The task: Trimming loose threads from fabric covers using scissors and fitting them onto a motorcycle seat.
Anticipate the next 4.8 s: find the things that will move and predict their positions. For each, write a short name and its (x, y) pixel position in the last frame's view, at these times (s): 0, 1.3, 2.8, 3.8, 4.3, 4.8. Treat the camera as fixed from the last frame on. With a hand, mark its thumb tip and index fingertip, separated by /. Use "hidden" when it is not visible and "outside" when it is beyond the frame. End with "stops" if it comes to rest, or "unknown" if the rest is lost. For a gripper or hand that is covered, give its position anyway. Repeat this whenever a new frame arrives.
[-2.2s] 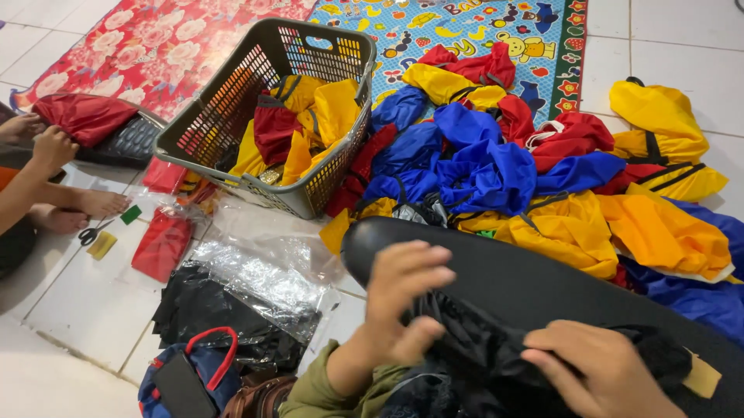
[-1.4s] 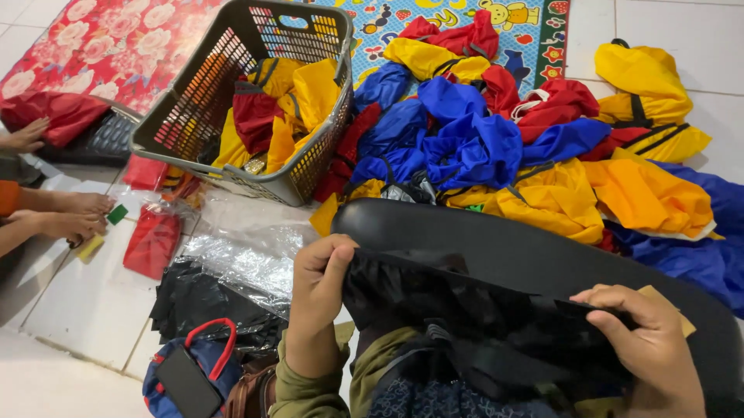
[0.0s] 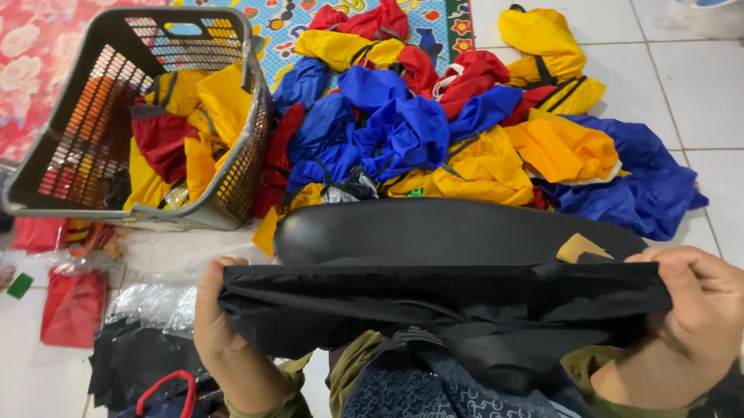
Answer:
black fabric seat cover: (448, 311) (507, 261) (474, 139) (444, 135) (419, 128) (430, 137)
left hand: (220, 277)/(241, 274) (472, 231)/(490, 231) (470, 111)/(468, 116) (412, 106)/(405, 80) (382, 93)/(364, 73) (399, 92)/(383, 76)
right hand: (666, 259)/(641, 271) (551, 237)/(602, 223) (507, 92)/(541, 64) (551, 370)/(572, 354) (546, 380)/(568, 356) (571, 365)/(572, 367)

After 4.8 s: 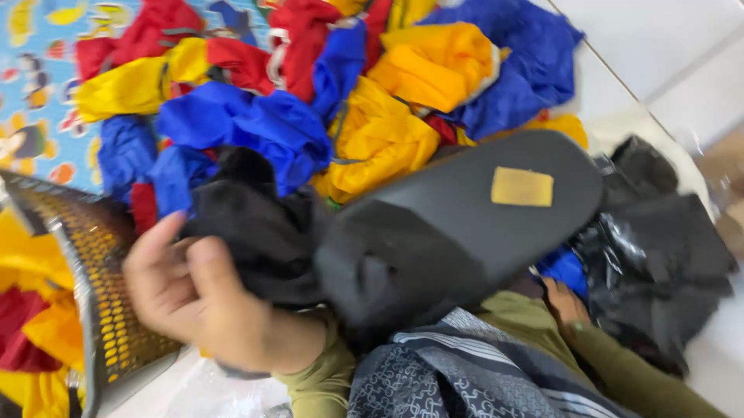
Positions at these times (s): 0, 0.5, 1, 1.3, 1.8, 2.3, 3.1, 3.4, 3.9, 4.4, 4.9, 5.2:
black fabric seat cover: (285, 250) (320, 267) (336, 262) (326, 242) (286, 212) (292, 211) (290, 206) (290, 208) (288, 209) (289, 211) stops
black-handled scissors: hidden hidden (640, 144) (330, 186) (302, 177) (303, 174) (304, 168) (305, 165) (306, 164) (312, 167) stops
left hand: (204, 235)/(169, 222) (291, 226)/(272, 193) (306, 200)/(293, 186) (270, 168)/(256, 164) (267, 173)/(255, 178) (267, 170)/(256, 173) (272, 169)/(260, 170) (275, 168)/(265, 170) (276, 169)/(263, 169) (284, 171)/(272, 158) (284, 171)/(271, 160) (280, 172)/(266, 163)
right hand: (546, 281)/(547, 276) (619, 247)/(623, 229) (611, 166)/(632, 95) (318, 216)/(317, 149) (313, 207)/(298, 162) (318, 206)/(303, 163) (321, 198)/(303, 156) (321, 192)/(307, 152) (321, 188)/(309, 152) (321, 193)/(311, 153) (320, 181)/(308, 149) (313, 197)/(311, 150)

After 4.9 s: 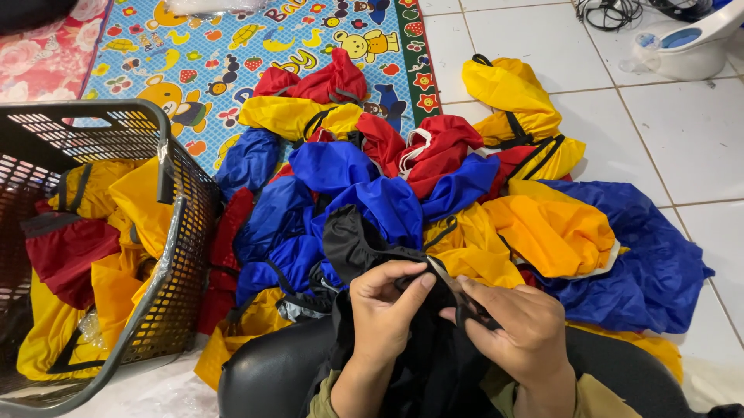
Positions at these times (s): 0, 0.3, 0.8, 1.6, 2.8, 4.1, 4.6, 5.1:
black fabric seat cover: (421, 325) (419, 325) (419, 326) (420, 326) (430, 344) (437, 364) (436, 356) (426, 350)
black-handled scissors: (457, 293) (461, 297) (457, 296) (456, 291) (463, 302) (516, 287) (515, 287) (491, 291)
left hand: (430, 283)/(425, 269) (425, 282)/(419, 268) (431, 284)/(428, 271) (429, 281)/(424, 267) (450, 336)/(448, 334) (380, 315)/(399, 295) (423, 323)/(412, 287) (411, 305)/(401, 301)
right hand: (457, 310)/(467, 283) (444, 322)/(470, 285) (448, 313)/(469, 283) (451, 307)/(464, 279) (436, 318)/(439, 295) (489, 312)/(485, 283) (481, 302)/(484, 279) (475, 298)/(478, 266)

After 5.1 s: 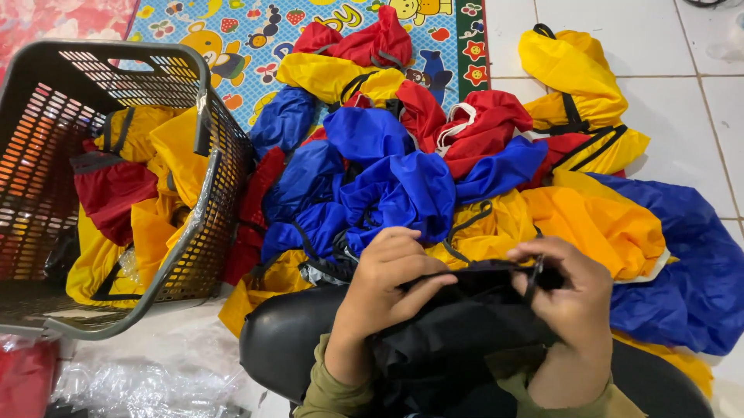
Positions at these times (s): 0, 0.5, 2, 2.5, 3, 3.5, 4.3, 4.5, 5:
black fabric seat cover: (459, 325) (430, 306) outside outside outside outside outside stops
black-handled scissors: (535, 276) (556, 279) outside outside outside outside outside outside outside
left hand: (452, 279)/(442, 273) (478, 311)/(486, 250) outside outside outside outside outside outside outside
right hand: (515, 281)/(525, 248) (515, 290)/(540, 255) outside outside outside outside outside outside/(666, 417) outside

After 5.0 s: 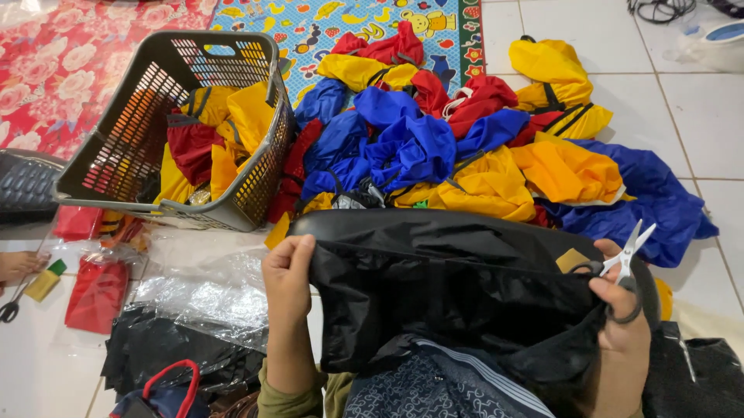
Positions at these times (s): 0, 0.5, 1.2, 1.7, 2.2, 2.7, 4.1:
black fabric seat cover: (453, 296) (435, 293) (443, 280) (389, 285) (452, 262) (472, 259) (408, 255)
black-handled scissors: (622, 262) (536, 298) (573, 285) (507, 311) (587, 269) (626, 282) (523, 264)
left hand: (308, 242)/(318, 247) (423, 296)/(430, 291) (420, 279)/(418, 249) (480, 310)/(483, 290) (381, 272)/(388, 275) (372, 274)/(373, 266) (426, 291)/(430, 284)
right hand: (599, 287)/(599, 242) (525, 298)/(548, 268) (551, 285)/(596, 259) (485, 302)/(515, 283) (568, 275)/(613, 253) (585, 299)/(617, 246) (520, 272)/(543, 244)

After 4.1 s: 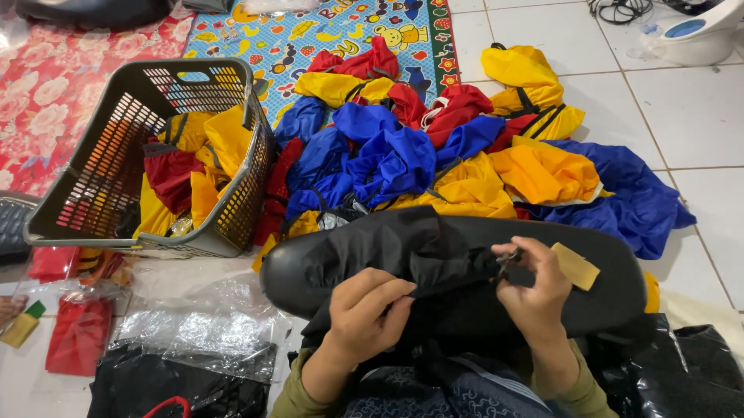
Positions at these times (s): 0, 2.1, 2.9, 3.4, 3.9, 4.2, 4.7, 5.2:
black fabric seat cover: (395, 261) (343, 261) (369, 267) (388, 271) (392, 263) (399, 265) (467, 235) (449, 247)
black-handled scissors: (505, 261) (683, 357) hidden hidden hidden hidden hidden hidden
small yellow sponge: (574, 266) (574, 266) (574, 266) (574, 266) (569, 245) (479, 274) (733, 329) (578, 364)
left hand: (407, 294)/(411, 287) (271, 285)/(273, 280) unknown
right hand: (502, 269)/(520, 240) (660, 377)/(704, 366) (559, 354)/(570, 358) (562, 378)/(569, 383) (567, 256)/(567, 235) (480, 278)/(487, 266) (713, 284)/(728, 286) (533, 360)/(557, 342)

